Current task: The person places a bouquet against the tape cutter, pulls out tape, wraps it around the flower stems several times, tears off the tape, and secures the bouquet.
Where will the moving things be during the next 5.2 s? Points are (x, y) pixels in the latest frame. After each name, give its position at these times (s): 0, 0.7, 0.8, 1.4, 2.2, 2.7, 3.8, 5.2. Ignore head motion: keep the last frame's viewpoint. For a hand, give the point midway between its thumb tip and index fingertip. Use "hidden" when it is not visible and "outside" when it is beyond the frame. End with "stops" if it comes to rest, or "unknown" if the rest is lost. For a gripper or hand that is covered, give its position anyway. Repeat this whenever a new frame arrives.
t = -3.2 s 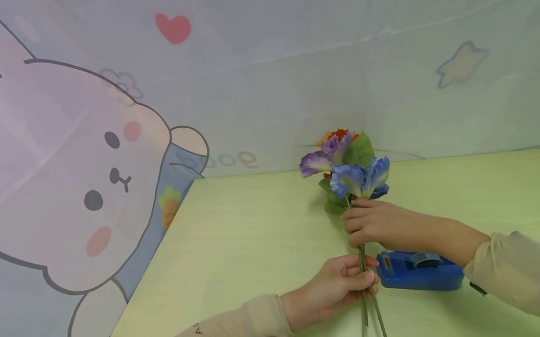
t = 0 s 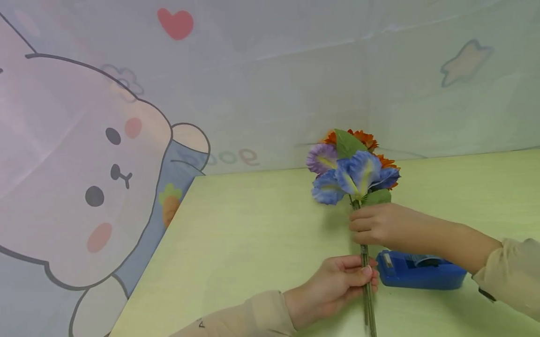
artificial flower bouquet: (357, 192) (354, 199) (351, 202) (349, 197) (355, 190) (350, 193) stops
right hand: (362, 233) (367, 237) (367, 239) (368, 234) (359, 222) (353, 224) (357, 227) (359, 228)

